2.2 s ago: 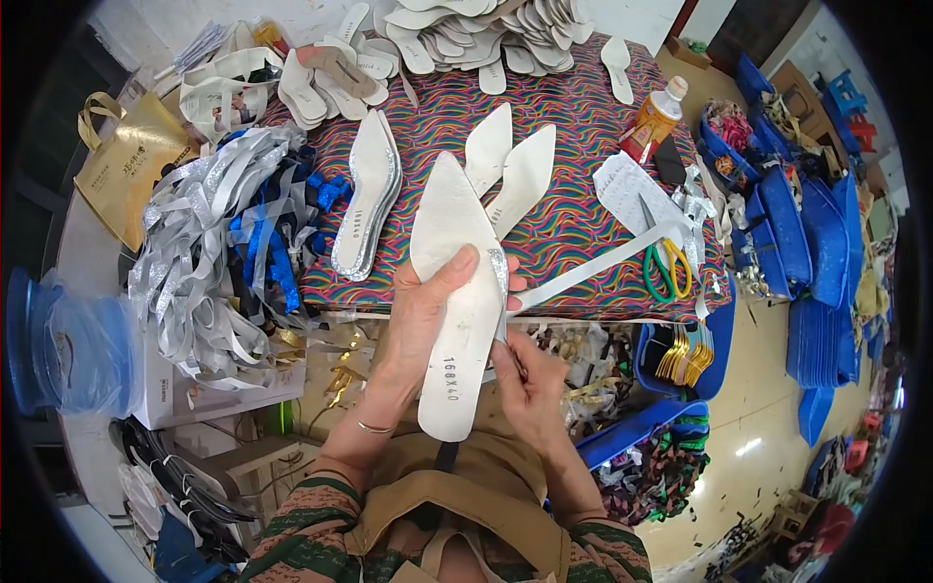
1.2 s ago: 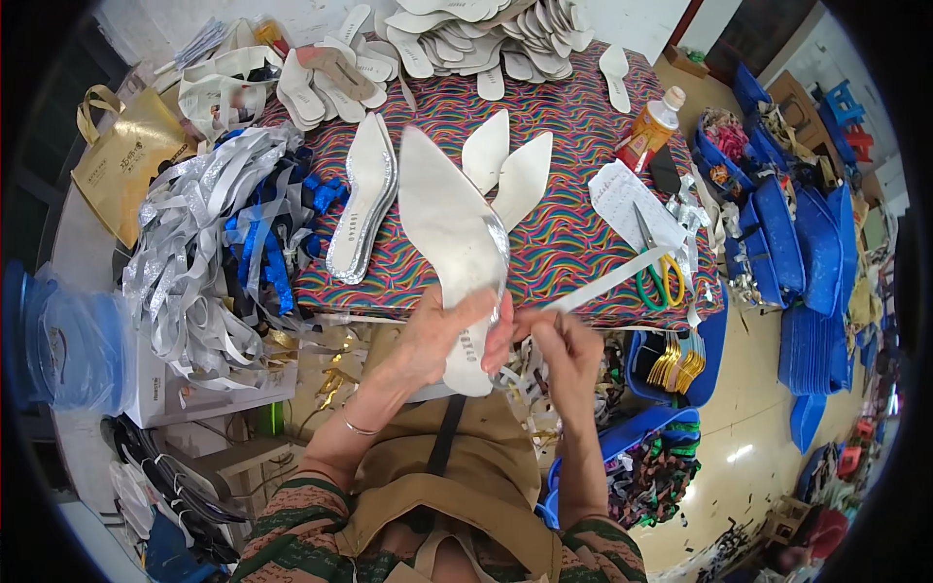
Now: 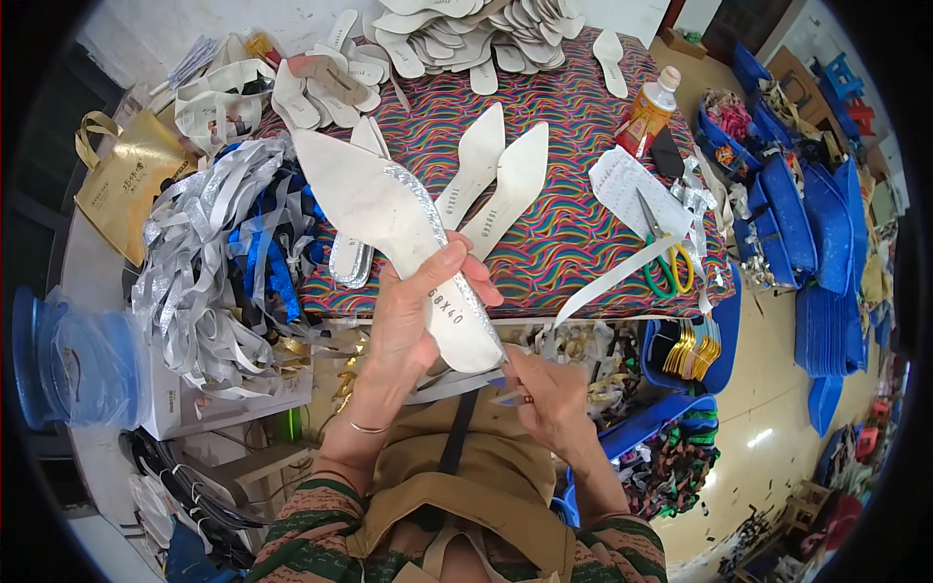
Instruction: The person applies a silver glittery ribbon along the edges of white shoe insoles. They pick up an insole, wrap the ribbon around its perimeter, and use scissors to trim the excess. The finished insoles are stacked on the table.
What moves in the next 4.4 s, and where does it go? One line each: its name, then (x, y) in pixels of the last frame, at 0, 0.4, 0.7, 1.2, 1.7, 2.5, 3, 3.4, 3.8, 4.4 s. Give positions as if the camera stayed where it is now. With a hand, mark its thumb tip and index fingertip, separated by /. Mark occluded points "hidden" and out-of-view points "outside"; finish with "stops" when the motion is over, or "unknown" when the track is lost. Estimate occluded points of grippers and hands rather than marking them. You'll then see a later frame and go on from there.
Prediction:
white pointed insole: (404, 240) (385, 256) (397, 280) (458, 355) (420, 344) (461, 350) (483, 326) (431, 286) (396, 257) (420, 265)
long silver glitter ribbon: (605, 283) (601, 312) (612, 301) (603, 303) (530, 332) (474, 323) (498, 314) (512, 341) (568, 287) (571, 208)
small brown thread snips: hidden (525, 372) (551, 353) (540, 362) (610, 305) (539, 374) (547, 351) (559, 359) (700, 304) (574, 251)
left hand: (457, 248)/(463, 243) (412, 237)/(430, 246) (457, 285)/(468, 280) (465, 383)/(472, 341) (425, 356)/(435, 330) (467, 284)/(498, 276) (512, 341)/(523, 291) (460, 291)/(476, 278) (397, 223)/(406, 218) (406, 230)/(413, 229)
right hand: (519, 385)/(505, 353) (506, 361)/(506, 337) (520, 337)/(519, 327) (510, 372)/(505, 341) (566, 326)/(565, 314) (491, 378)/(490, 366) (496, 350)/(508, 343) (526, 366)/(521, 339) (678, 328)/(671, 306) (585, 231)/(558, 241)

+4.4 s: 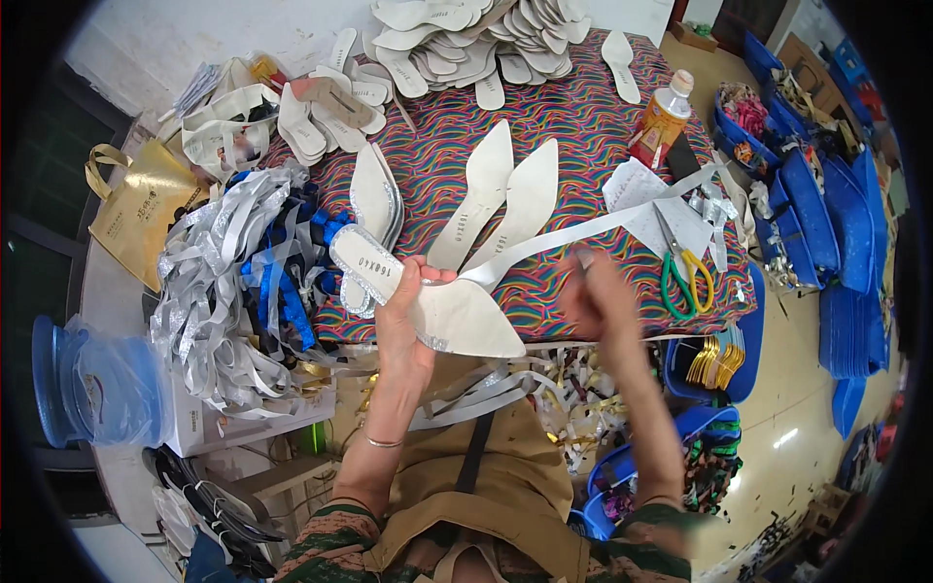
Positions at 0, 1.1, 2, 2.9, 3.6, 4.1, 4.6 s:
white pointed insole: (427, 299) (367, 315) (429, 335) (492, 393) (496, 399) (486, 380) (453, 352)
small brown thread snips: (586, 280) (606, 364) hidden hidden (586, 329) (534, 355) hidden
left hand: (412, 264)/(420, 261) (343, 285)/(358, 287) (447, 339)/(456, 342) (516, 411)/(525, 400) (477, 346)/(524, 391) (453, 299)/(500, 318) (386, 266)/(487, 262)
right hand: (596, 259)/(569, 268) (573, 355)/(571, 346) (501, 384)/(497, 379) (521, 304)/(537, 327) (531, 327)/(542, 343) (484, 361)/(518, 357) (488, 388)/(507, 409)

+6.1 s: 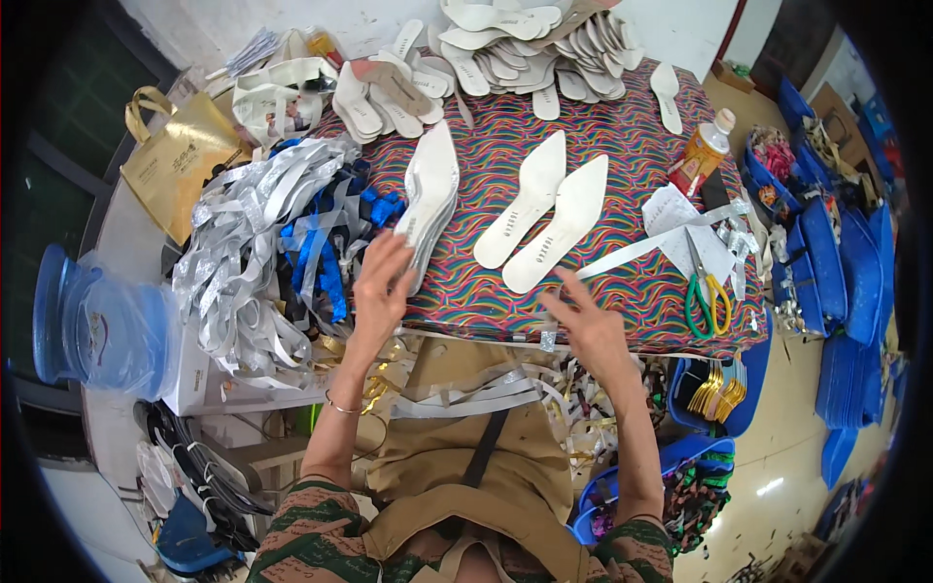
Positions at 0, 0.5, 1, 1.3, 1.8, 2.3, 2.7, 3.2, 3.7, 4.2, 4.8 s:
white pointed insole: (566, 223) (569, 217) (541, 251) (521, 341) (524, 360) (532, 339) (543, 330) (519, 291) (558, 335) (561, 348) (475, 279)
long silver glitter ribbon: (639, 249) (643, 258) (653, 255) (658, 268) (653, 287) (639, 317) (638, 317) (641, 309) (664, 302) (663, 302) (626, 332)
small brown thread snips: hidden (619, 295) (645, 312) (614, 347) (605, 356) (581, 380) (587, 377) hidden hidden hidden hidden
left hand: (407, 269)/(410, 248) (566, 241)/(554, 204) (551, 270)/(550, 245) (523, 323)/(533, 309) (530, 322)/(536, 313) (536, 287)/(561, 293) (552, 296)/(568, 288) (528, 293)/(550, 319) (574, 382)/(581, 363) (572, 384)/(579, 368) (485, 263)/(497, 261)
right hand: (569, 325)/(551, 302) (594, 293)/(589, 282) (613, 305)/(613, 293) (576, 341)/(580, 322) (568, 354)/(566, 334) (549, 380)/(537, 398) (563, 368)/(549, 362) (560, 398)/(554, 393) (575, 342)/(588, 351) (576, 338)/(583, 342) (538, 416)/(538, 386)

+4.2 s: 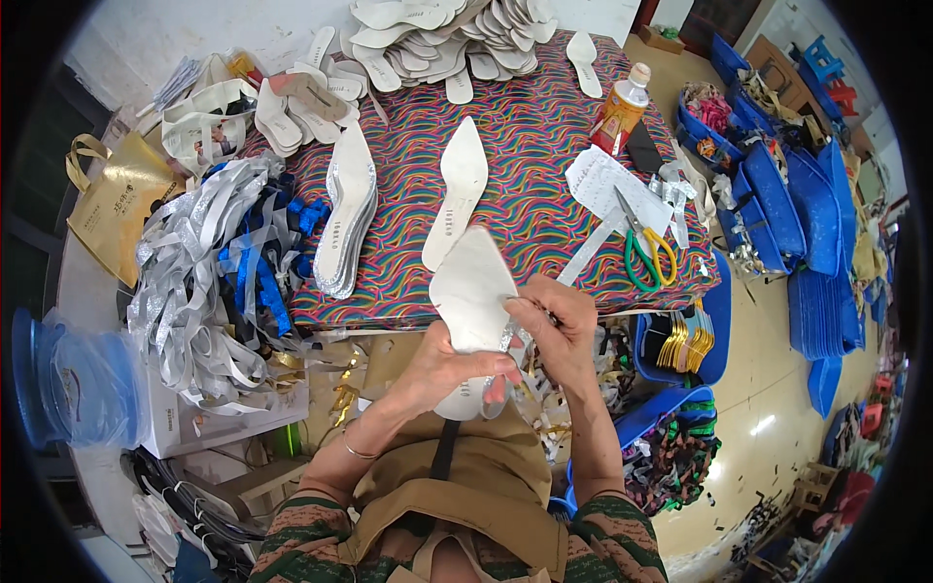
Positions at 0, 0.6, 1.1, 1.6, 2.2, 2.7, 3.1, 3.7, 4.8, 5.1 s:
white pointed insole: (475, 318) (363, 263) (379, 287) (438, 352) (416, 364) (436, 365) (441, 354) (455, 321) (484, 366) (465, 327)
long silver glitter ribbon: (583, 257) (556, 296) (558, 284) (563, 285) (540, 323) (544, 295) (524, 310) (522, 307) hidden hidden
small brown thread snips: hidden hidden (513, 372) (535, 350) (592, 338) (479, 394) (478, 371) (515, 363) (546, 279) (568, 263)
left hand: (509, 356)/(514, 338) (396, 249)/(408, 245) (432, 297)/(441, 288) (464, 372)/(454, 330) (457, 374)/(449, 375) (454, 321)/(466, 319) (445, 260)/(463, 278) (461, 312)/(484, 312) (504, 387)/(508, 383) (490, 344)/(495, 343)
right hand: (505, 309)/(514, 312) (487, 394)/(478, 364) (481, 370)/(483, 354) (501, 353)/(501, 345) (583, 337)/(565, 309) (487, 370)/(482, 336) (476, 372)/(465, 346) (490, 352)/(487, 339) (508, 280)/(532, 289) (534, 279)/(519, 262)

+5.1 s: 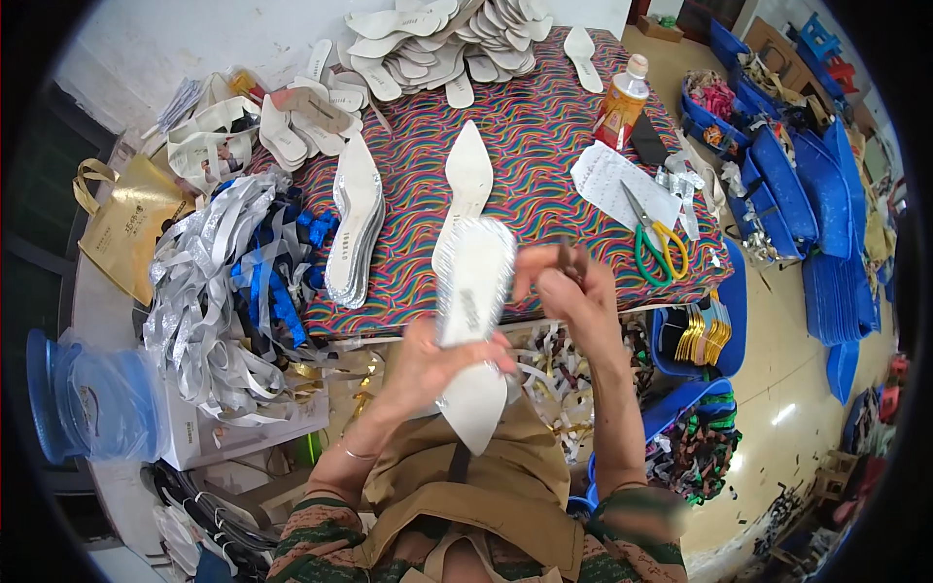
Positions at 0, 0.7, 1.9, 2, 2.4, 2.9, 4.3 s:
white pointed insole: (472, 332) (398, 275) (424, 294) (427, 294) (382, 310) (374, 333) (408, 418)
long silver glitter ribbon: hidden (507, 313) (498, 261) stops
small brown thread snips: (570, 262) hidden (517, 292) (525, 303) (494, 323) (449, 352) (461, 367)
left hand: (497, 348)/(503, 346) (410, 248)/(422, 253) (426, 266)/(433, 264) (436, 271)/(441, 267) (406, 302)/(417, 296) (403, 338)/(408, 324) (376, 370)/(450, 401)
right hand: (537, 281)/(521, 265) (556, 347)/(550, 333) (501, 291)/(493, 298) (505, 302)/(505, 300) (495, 330)/(483, 321) (414, 352)/(454, 366) (422, 377)/(422, 381)

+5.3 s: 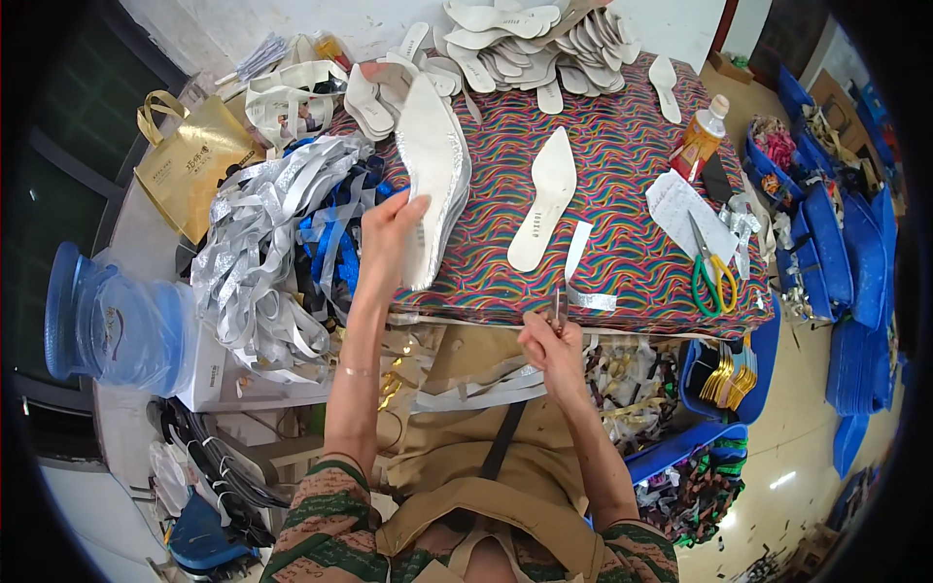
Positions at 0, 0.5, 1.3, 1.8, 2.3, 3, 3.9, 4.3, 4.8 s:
white pointed insole: (547, 198) (547, 198) (547, 198) (547, 198) (547, 198) (554, 193) (536, 330) (534, 337) (535, 319)
silver ribbon strip: hidden (457, 402) (437, 382) (453, 387) (572, 356) (641, 385) (587, 310) (581, 338) (573, 332)
small brown thread snips: (557, 313) (488, 379) (419, 367) (533, 407) (634, 324) (684, 387) (624, 326) (638, 320) (594, 370)
left hand: (424, 202)/(434, 196) (406, 255)/(404, 240) (432, 404)/(436, 391) (405, 331)/(431, 321) (557, 371)/(576, 371) (567, 206)/(536, 169) (559, 325)/(564, 319) (557, 335)/(563, 326) (562, 309)/(571, 295)
right hand: (531, 315)/(527, 341) (486, 386)/(485, 376) (435, 373)/(441, 369) (507, 423)/(512, 419) (598, 320)/(593, 310) (680, 388)/(682, 381) (590, 324)/(586, 312) (590, 333)/(590, 328) (570, 362)/(569, 363)

